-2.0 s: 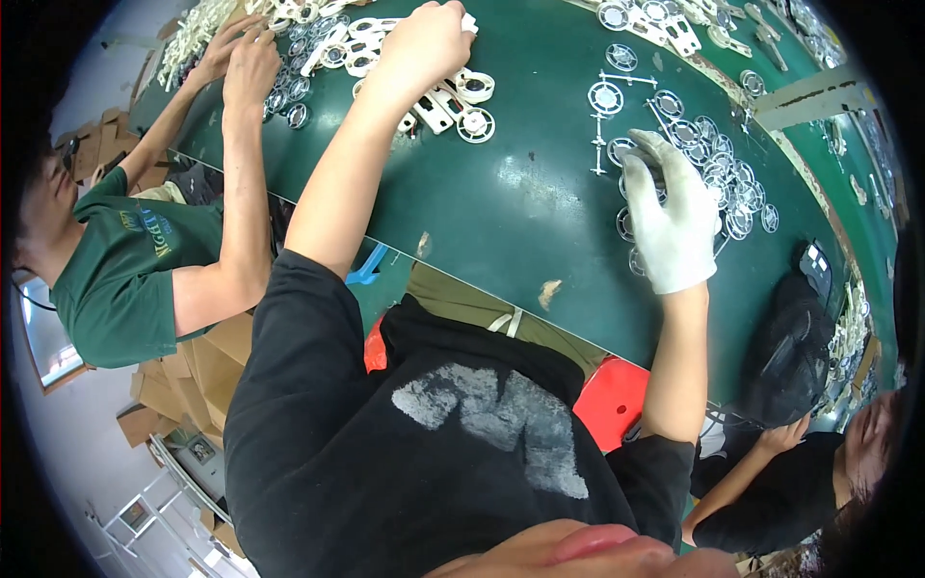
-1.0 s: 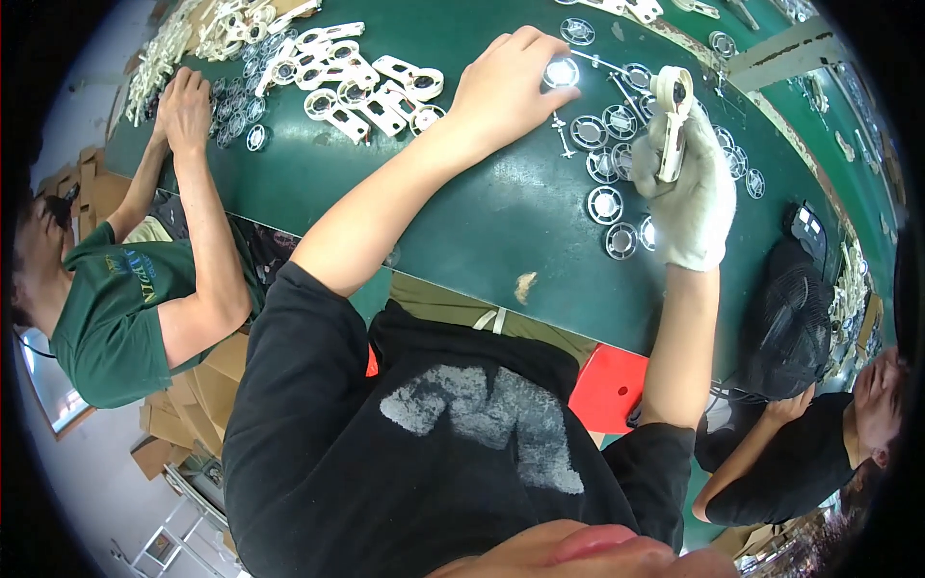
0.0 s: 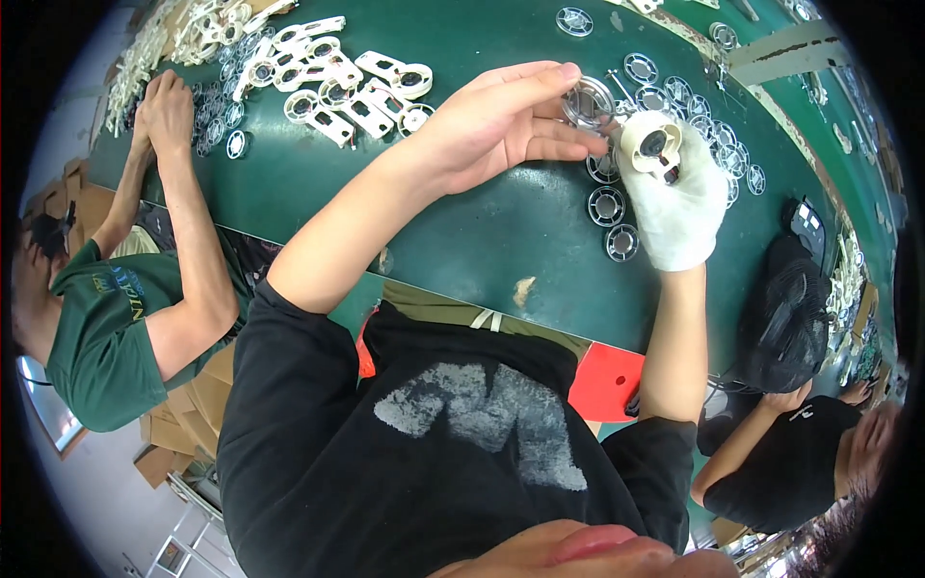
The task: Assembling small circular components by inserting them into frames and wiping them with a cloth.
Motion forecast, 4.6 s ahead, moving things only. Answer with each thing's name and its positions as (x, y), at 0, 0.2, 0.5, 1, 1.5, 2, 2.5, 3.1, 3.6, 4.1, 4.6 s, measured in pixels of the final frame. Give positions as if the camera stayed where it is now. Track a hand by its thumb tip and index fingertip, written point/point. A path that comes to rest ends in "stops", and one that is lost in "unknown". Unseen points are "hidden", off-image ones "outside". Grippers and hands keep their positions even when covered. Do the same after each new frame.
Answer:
white plastic fan frame: (653, 147) (667, 163) (666, 168) (728, 136) (629, 151) (626, 157) (625, 159) (591, 151) hidden hidden hidden
chrome round grille: (588, 104) (596, 124) (582, 143) (605, 84) (612, 128) (612, 142) (604, 151) (569, 143) hidden hidden hidden
white plastic fan frame: (396, 74) (396, 74) (396, 74) (396, 74) (396, 74) (396, 74) (396, 74) (396, 74) (396, 74) (405, 62) (414, 50)
left hand: (564, 63)/(597, 95) (566, 77)/(602, 102) (575, 94)/(610, 132) (590, 105)/(587, 89) (590, 148)/(620, 105) (584, 153)/(621, 118) (589, 164)/(630, 124) (602, 172)/(626, 146) outside (436, 54)/(458, 28) (425, 57)/(428, 41)
right hand: (615, 145)/(631, 121) (619, 147)/(638, 130) (608, 168)/(621, 140) (681, 127)/(678, 126) (611, 150)/(624, 138) (613, 153)/(628, 148) (600, 163)/(605, 188) (564, 165)/(570, 143) (618, 134)/(618, 106) (598, 138)/(596, 117) (612, 131)/(610, 105)

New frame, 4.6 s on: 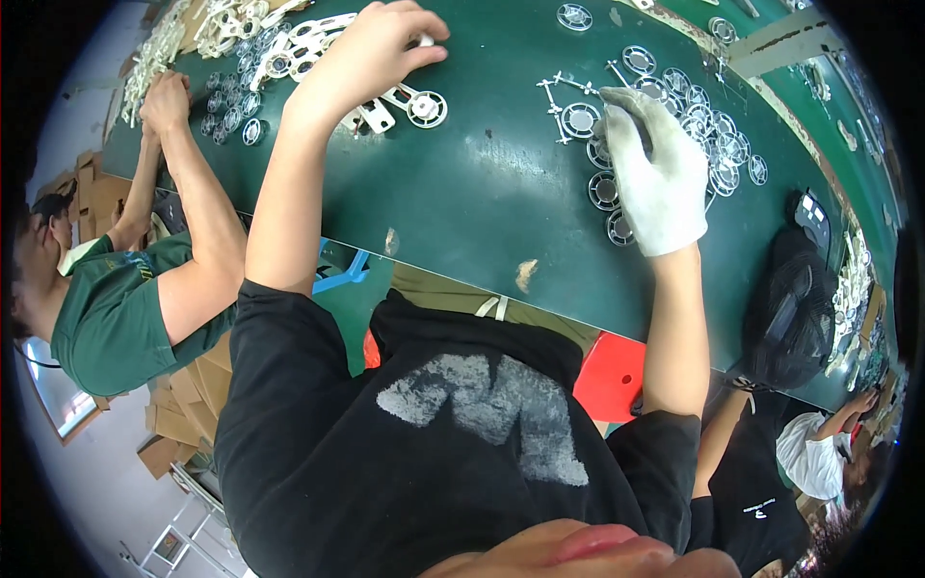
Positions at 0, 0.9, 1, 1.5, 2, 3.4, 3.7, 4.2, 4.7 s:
white plastic fan frame: (422, 43) (686, 90) (657, 92) (604, 143) (612, 140) (608, 158) (586, 131) hidden hidden
chrome round grille: (580, 120) (583, 113) (575, 108) (574, 121) (596, 122) (591, 161) (564, 130) hidden hidden
white plastic fan frame: (410, 101) (410, 101) (410, 101) (410, 101) (410, 101) (410, 101) (410, 101) (410, 101) (434, 96)
left hand: (433, 51)/(436, 37) (587, 145)/(594, 99) (594, 144)/(582, 93) (610, 151)/(599, 104) (598, 158)/(602, 79) (586, 196)/(633, 133) (598, 167)/(617, 121) outside (438, 110)/(462, 78)
right hand: (609, 117)/(608, 94) (689, 95)/(663, 74) (666, 104)/(650, 81) (572, 166)/(583, 118) (590, 167)/(588, 110) (575, 167)/(572, 176) (563, 155)/(559, 130) (582, 127)/(590, 94) (610, 118)/(610, 88)

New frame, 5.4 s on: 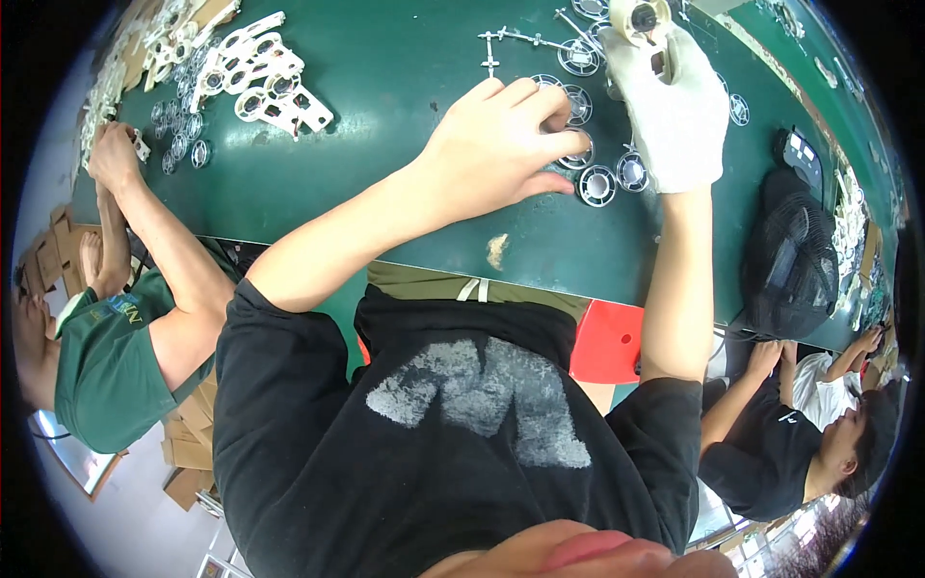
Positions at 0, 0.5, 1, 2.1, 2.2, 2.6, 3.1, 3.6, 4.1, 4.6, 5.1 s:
white plastic fan frame: (646, 32) (593, 62) (576, 94) (534, 57) outside hidden hidden hidden hidden hidden hidden
chrome round grille: (575, 149) (533, 78) (556, 81) (514, 41) outside hidden hidden hidden hidden hidden hidden
white plastic fan frame: (301, 104) (301, 104) (301, 104) (301, 104) (301, 104) (301, 104) (382, 36) (696, 31) (596, 83) (593, 96) (564, 69)
chrome round grille: hidden hidden hidden hidden (538, 85) (538, 85) (538, 85) (543, 91) (559, 58) (566, 79) (561, 87)
left hand: (557, 185)/(575, 141) (534, 104)/(554, 68) (545, 109)/(568, 52) (517, 21)/(519, 15) outside (293, 15)/(268, 21) outside (546, 112)/(552, 63) (554, 97)/(561, 12) (542, 104)/(583, 49) (559, 110)/(590, 33)
right hand: (608, 37)/(628, 30) (581, 72)/(599, 59) (561, 105)/(575, 88) (540, 85)/(557, 54) (565, 67)/(576, 39) (560, 77)/(561, 50) (537, 86)/(557, 27) (647, 29)/(655, 41) (575, 86)/(590, 78) (567, 96)/(584, 88) (537, 99)/(528, 82)

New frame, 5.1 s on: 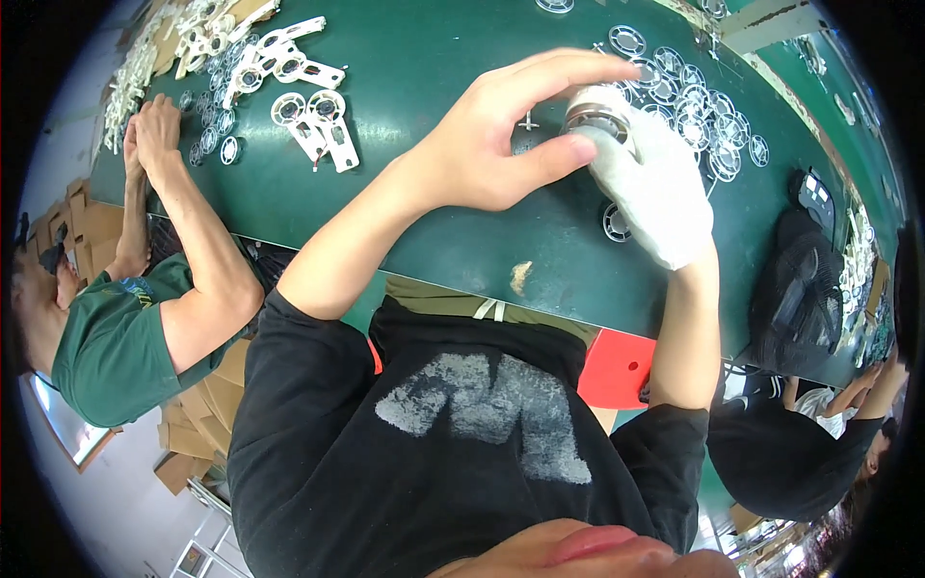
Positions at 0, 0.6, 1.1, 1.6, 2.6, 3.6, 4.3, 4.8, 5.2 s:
white plastic fan frame: (600, 107) (571, 6) hidden hidden hidden hidden hidden hidden hidden
chrome round grille: (596, 124) outside hidden hidden hidden hidden hidden hidden hidden
white plastic fan frame: (334, 127) (334, 127) (334, 127) (338, 109) (647, 89) (615, 180) (594, 103) hidden hidden
chrome round grille: (617, 221) (617, 221) (617, 221) (617, 221) (601, 157) (589, 143) (566, 99) hidden hidden
left hand: (593, 149)/(630, 76) outside (391, 36)/(368, 22) (371, 98)/(345, 81) (603, 186)/(621, 132) (596, 188)/(624, 114) (592, 96)/(600, 93) outside (630, 2)/outside
right hand: (573, 136)/(565, 116) (593, 111)/(610, 82) (577, 114)/(584, 90) (586, 125)/(586, 95) (631, 102)/(638, 93) (601, 160)/(577, 174) (559, 131)/(571, 107) (569, 124)/(576, 101) (565, 132)/(570, 110)

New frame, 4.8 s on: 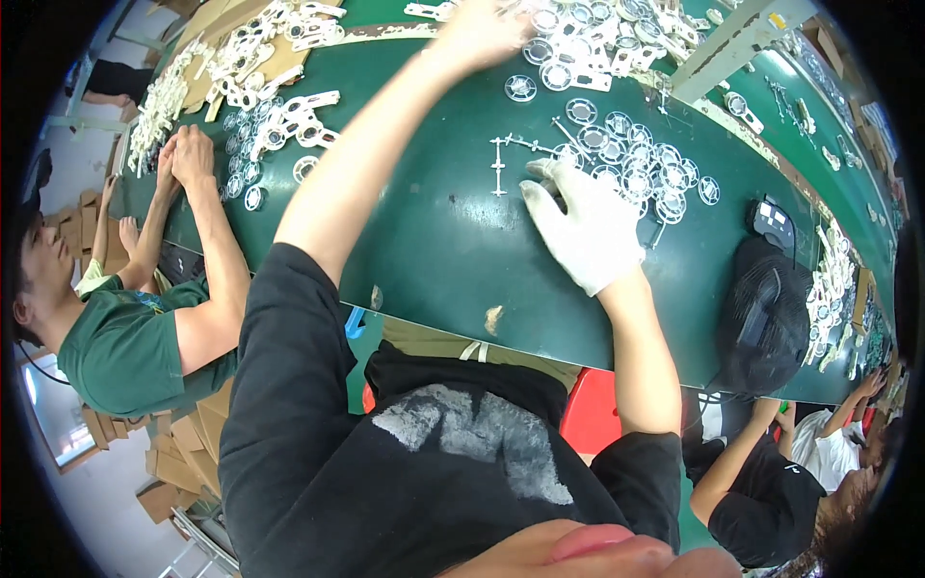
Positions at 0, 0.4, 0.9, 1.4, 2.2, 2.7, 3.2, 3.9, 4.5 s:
white plastic fan frame: (306, 171) (306, 171) (306, 171) (306, 171) (306, 171) (306, 171) (325, 218) (418, 217) (553, 162)
white plastic fan frame: (318, 136) (318, 136) (318, 136) (318, 136) (318, 136) (318, 136) (336, 152) (433, 143) (416, 147)
white plastic fan frame: hidden hidden hidden hidden hidden hidden (304, 129) (354, 123) (354, 123)
left hand: (516, 19)/outside (585, 69)/(595, 35) (543, 33)/(552, 11) outside (466, 18)/(460, 1) (411, 5)/outside (367, 144)/(345, 125) (426, 191)/(440, 168) (511, 179)/(530, 128)
right hand: (523, 190)/(533, 169) (519, 197)/(527, 178) (515, 198)/(525, 194) (518, 199)/(526, 185) (519, 200)/(525, 183) (521, 202)/(527, 187) (528, 200)/(531, 184) (526, 192)/(531, 176) (557, 170)/(572, 150)

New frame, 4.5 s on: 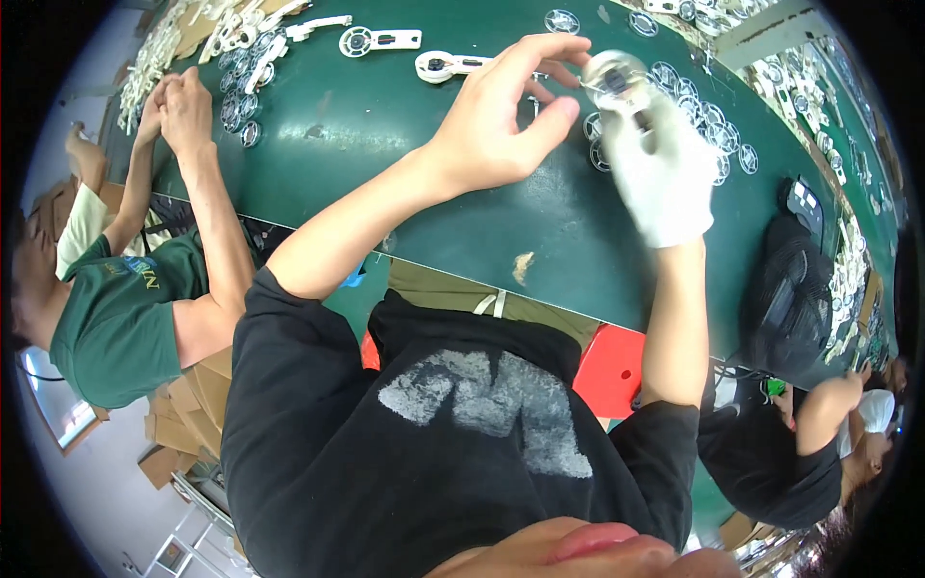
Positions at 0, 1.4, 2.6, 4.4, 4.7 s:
white plastic fan frame: (624, 94) (602, 142) (596, 124) hidden hidden
chrome round grille: hidden (592, 133) (581, 111) hidden hidden
white plastic fan frame: (451, 65) (451, 65) (451, 65) (451, 65) (471, 65)
left hand: (563, 110)/(590, 59) (575, 151)/(616, 106) (580, 144)/(607, 89) outside (453, 84)/(454, 49)
right hand: (613, 109)/(627, 92) (593, 152)/(608, 144) (591, 147)/(602, 130) (608, 108)/(615, 81) (616, 102)/(620, 72)

